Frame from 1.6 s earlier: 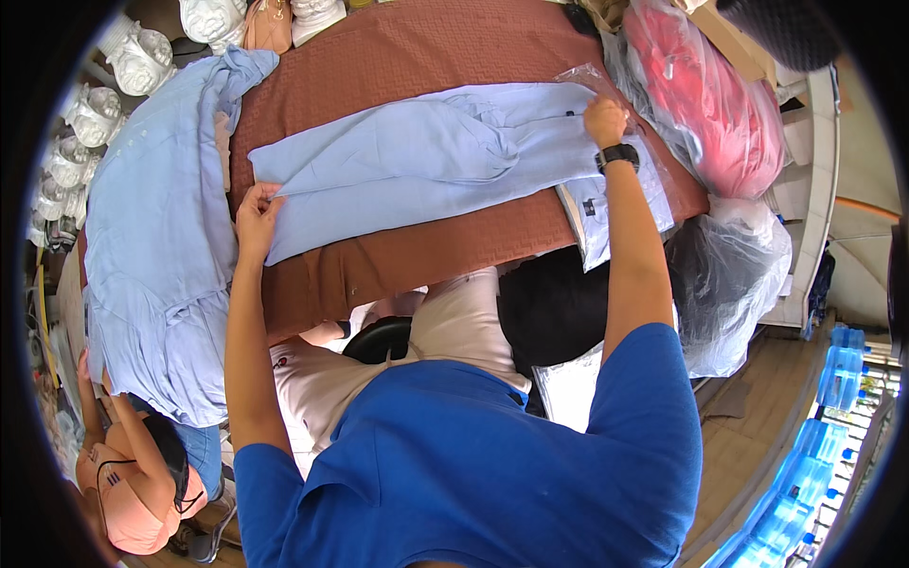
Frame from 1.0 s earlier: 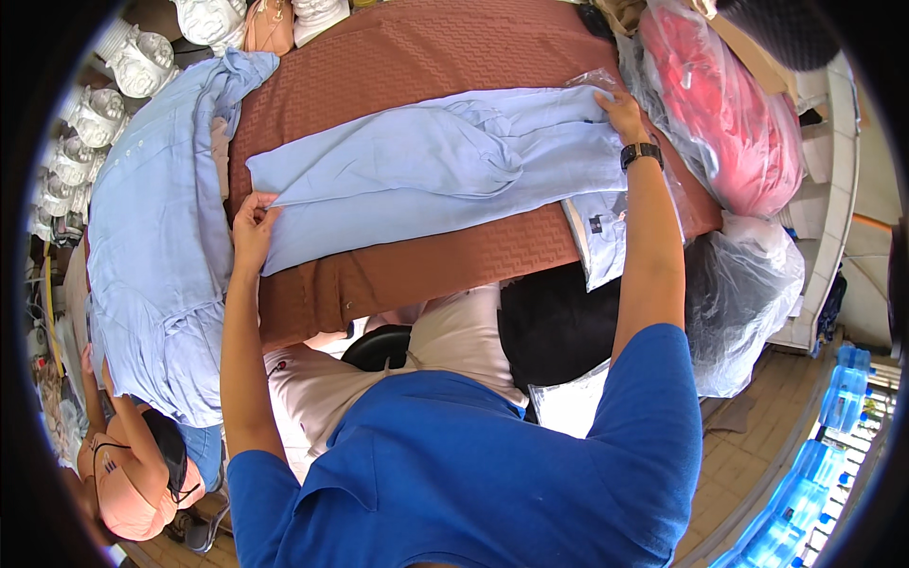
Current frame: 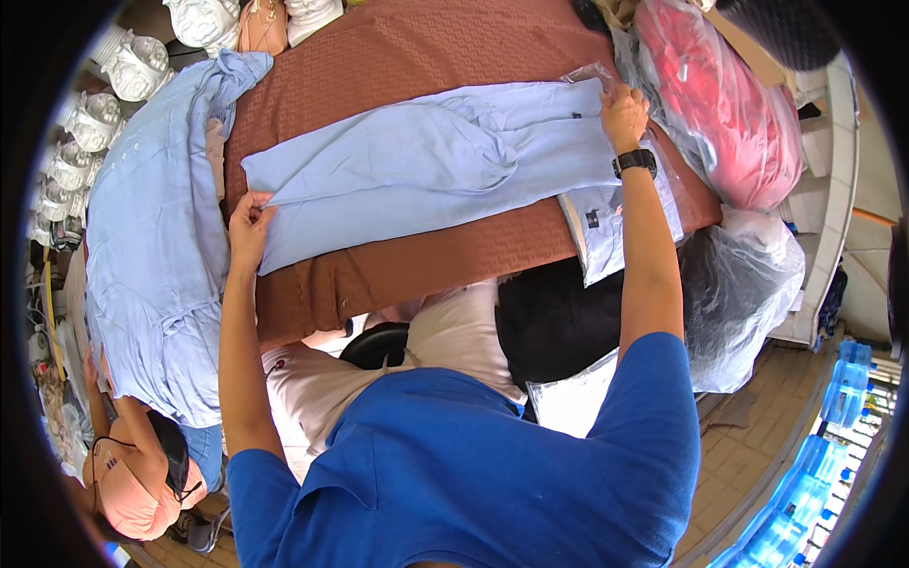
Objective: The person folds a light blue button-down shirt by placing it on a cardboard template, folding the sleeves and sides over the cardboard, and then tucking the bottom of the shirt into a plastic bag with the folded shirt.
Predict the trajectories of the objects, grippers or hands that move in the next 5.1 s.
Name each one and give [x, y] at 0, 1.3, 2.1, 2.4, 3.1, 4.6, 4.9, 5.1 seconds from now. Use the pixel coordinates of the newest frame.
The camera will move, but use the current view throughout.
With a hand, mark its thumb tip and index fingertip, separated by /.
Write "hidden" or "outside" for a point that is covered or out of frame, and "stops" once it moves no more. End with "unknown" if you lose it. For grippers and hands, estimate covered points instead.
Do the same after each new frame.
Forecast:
light blue button shirt: [433, 162] [433, 159] [434, 161] [436, 161] [432, 162] [437, 176] [399, 157] [397, 160]
left hand: [274, 208]/[272, 198] [275, 204]/[273, 194] [275, 204]/[273, 194] [276, 204]/[274, 193] [275, 205]/[273, 195] [481, 83]/[456, 81] [484, 123]/[473, 92] [483, 124]/[476, 91]
right hand: [603, 95]/[614, 91] [599, 112]/[601, 105] [595, 105]/[603, 92] [613, 92]/[608, 81] [597, 131]/[617, 111] [519, 111]/[516, 104] [547, 138]/[551, 121] [548, 157]/[553, 135]

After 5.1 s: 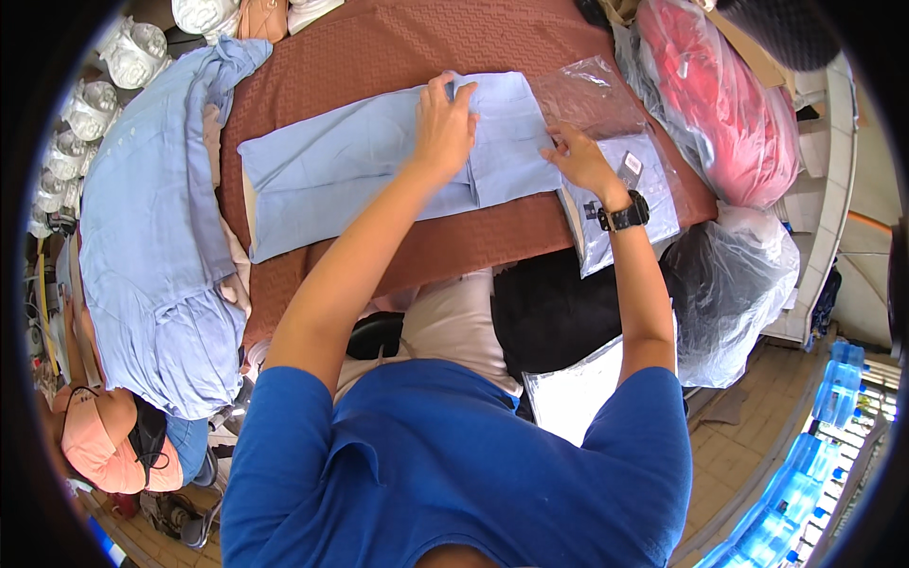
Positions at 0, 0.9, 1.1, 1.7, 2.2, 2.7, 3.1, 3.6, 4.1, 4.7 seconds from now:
light blue button shirt: [398, 149] [400, 158] [407, 157] [366, 182] [337, 152] [330, 167] [319, 172] stops
left hand: [485, 116]/[479, 83] [498, 142]/[487, 103] [499, 145]/[483, 104] [334, 72]/[391, 97] [271, 155]/[302, 156] [276, 165]/[273, 155] [261, 184]/[236, 174] [265, 227]/[252, 211] [258, 154]/[249, 163] [263, 178]/[250, 190]
right hand: [548, 150]/[553, 130] [536, 138]/[556, 137] [529, 130]/[544, 128] [414, 75]/[434, 63] [271, 191]/[283, 174] [387, 148]/[405, 121] [361, 199]/[357, 176] [362, 216]/[359, 210] [344, 175]/[346, 134] [370, 158]/[383, 122]

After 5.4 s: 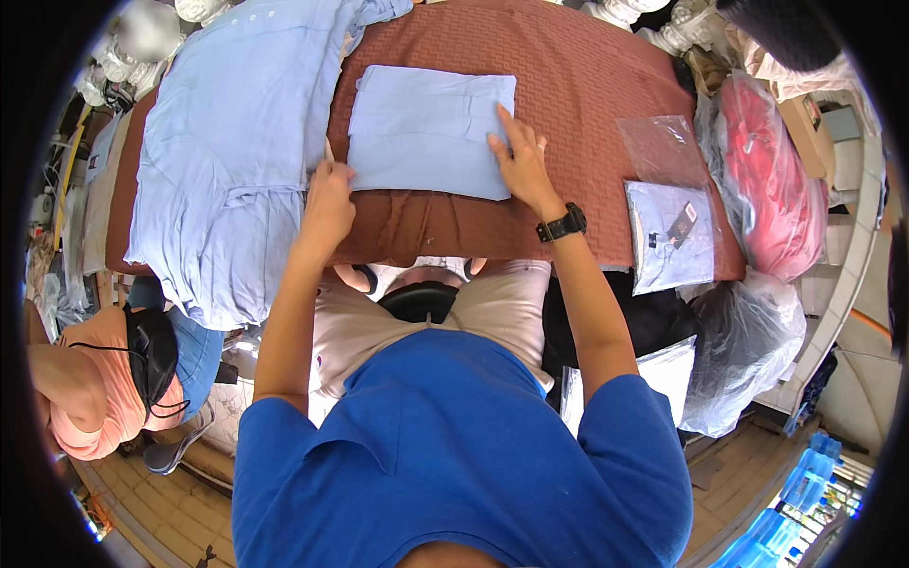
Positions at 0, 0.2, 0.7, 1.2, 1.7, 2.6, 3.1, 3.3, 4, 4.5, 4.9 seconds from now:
light blue button shirt: [432, 132] [429, 130] [429, 131] [426, 129] [427, 127] [506, 116] [470, 170] stops
left hand: [346, 180]/[347, 165] [370, 101]/[350, 100] [362, 98]/[338, 98] [379, 121]/[346, 130] [372, 98]/[358, 118] [487, 129]/[497, 106] [426, 214]/[426, 191] [398, 200]/[390, 194] [423, 229]/[421, 209] [402, 211]/[397, 204] [520, 252]/[536, 235]
right hand: [491, 139]/[503, 110] [495, 110]/[511, 87] [479, 105]/[501, 80] [473, 126]/[515, 106] [470, 130]/[517, 113] [548, 112]/[509, 112] [550, 192]/[552, 188] [539, 208]/[548, 213] [529, 245]/[540, 233] [550, 228]/[556, 219] [541, 198]/[541, 184]

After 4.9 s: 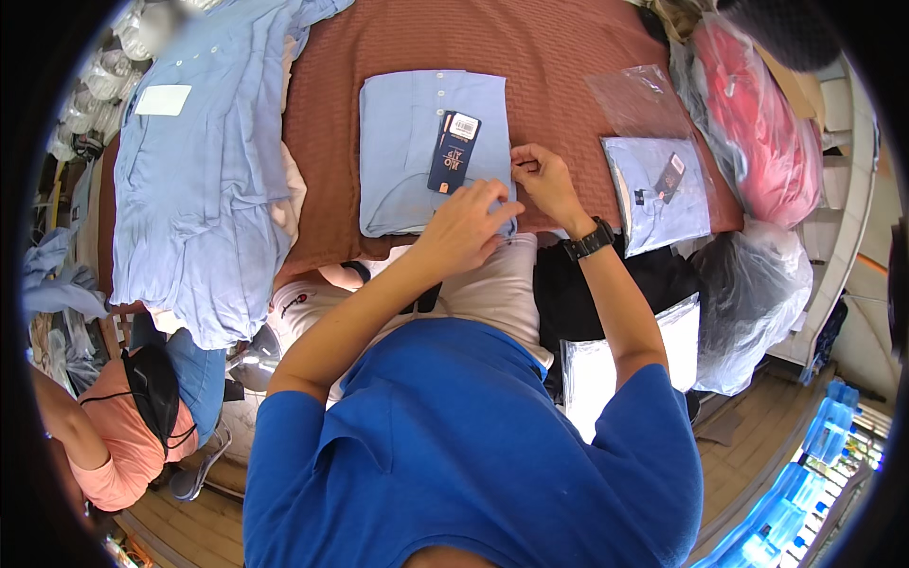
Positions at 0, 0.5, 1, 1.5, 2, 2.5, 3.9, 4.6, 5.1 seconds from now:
clear plastic bag: [636, 102] [636, 102] [636, 102] [636, 102] [636, 102] [636, 102] [636, 102] [648, 98] [655, 105]
left hand: [495, 229]/[508, 209] [493, 220]/[489, 204] [487, 213]/[482, 202] [492, 238]/[500, 227] [457, 209]/[447, 197] [373, 153]/[359, 154] [440, 148]/[442, 107] [407, 150]/[405, 126] [411, 152]/[411, 131]
right hand: [513, 170]/[511, 155] [514, 166]/[509, 152] [501, 156]/[502, 146] [512, 159]/[525, 148] [495, 157]/[509, 157] [502, 139]/[513, 136] [450, 134]/[450, 97] [610, 121]/[621, 107] [627, 115]/[635, 105]

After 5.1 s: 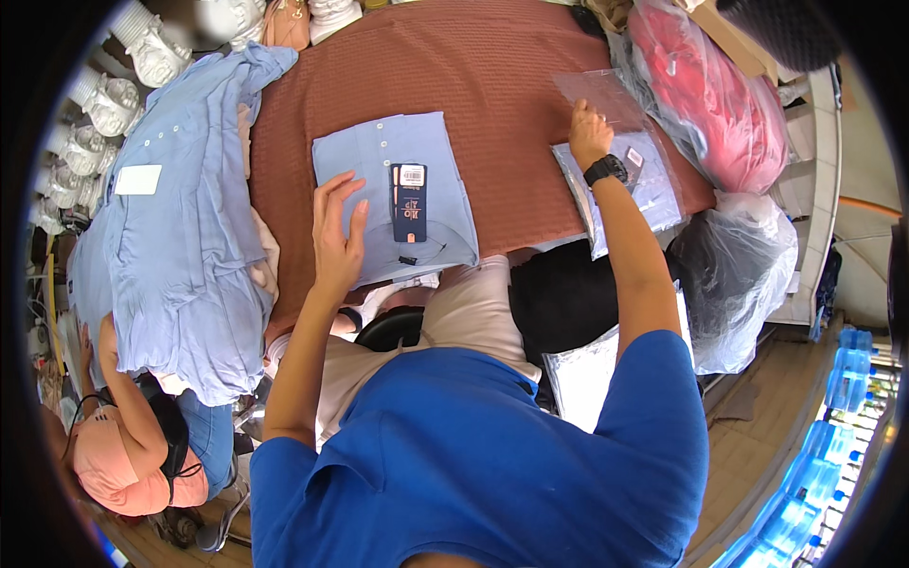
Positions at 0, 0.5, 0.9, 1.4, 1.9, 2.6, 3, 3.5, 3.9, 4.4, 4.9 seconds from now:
clear plastic bag: [599, 102] [450, 152] [392, 124] [390, 115] [376, 132] [379, 128] [389, 119] [404, 115] [410, 99] [397, 106] outside
left hand: [363, 201]/[360, 181] [425, 182]/[399, 159] [345, 171]/[343, 156] [368, 152]/[352, 134] [333, 143]/[335, 137] [379, 142]/[366, 127] [401, 138]/[381, 125] [412, 140]/[403, 109] [402, 112]/[377, 101] [363, 98]/[375, 92] [355, 17]/outside
right hand: [575, 118]/[581, 106] [414, 59]/[415, 36] [355, 112]/[347, 74] [352, 111]/[334, 86] [360, 110]/[363, 67] [413, 114]/[406, 120] [424, 107]/[411, 116] [433, 110]/[431, 92] [442, 86]/[444, 77] [383, 162]/[372, 146] [366, 5]/[359, 4]

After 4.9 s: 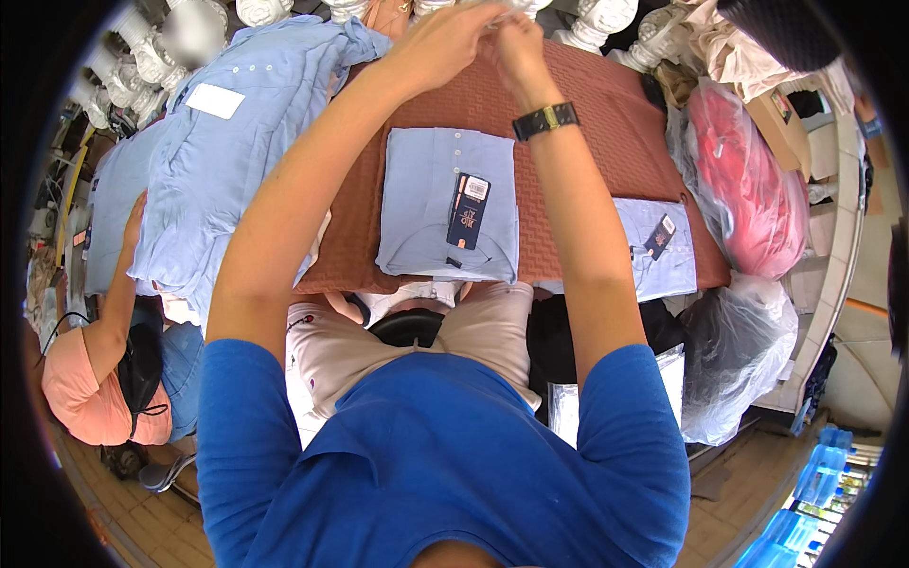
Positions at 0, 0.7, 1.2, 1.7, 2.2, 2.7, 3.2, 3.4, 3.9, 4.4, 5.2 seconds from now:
clear plastic bag: [490, 11] [473, 94] [444, 83] [453, 83] [442, 78] [436, 77] [458, 95] [463, 95] [467, 97] [468, 99] [456, 101]
left hand: [483, 32]/[508, 15] [453, 104]/[476, 94] [429, 105]/[438, 113] [459, 90]/[474, 90] [454, 93]/[463, 98] [449, 100]/[457, 99] [487, 139]/[496, 124] [496, 147]/[507, 128] [499, 155]/[511, 136] [490, 164]/[511, 145] [519, 160]/[530, 142]
right hand: [489, 24]/[482, 20] [494, 151]/[507, 150] [478, 136]/[507, 110] [486, 145]/[504, 145] [492, 151]/[494, 149] [518, 158]/[515, 148] [510, 154]/[509, 143] [520, 148]/[510, 144] [521, 151]/[516, 149] [522, 154]/[531, 154] [524, 161]/[515, 152]

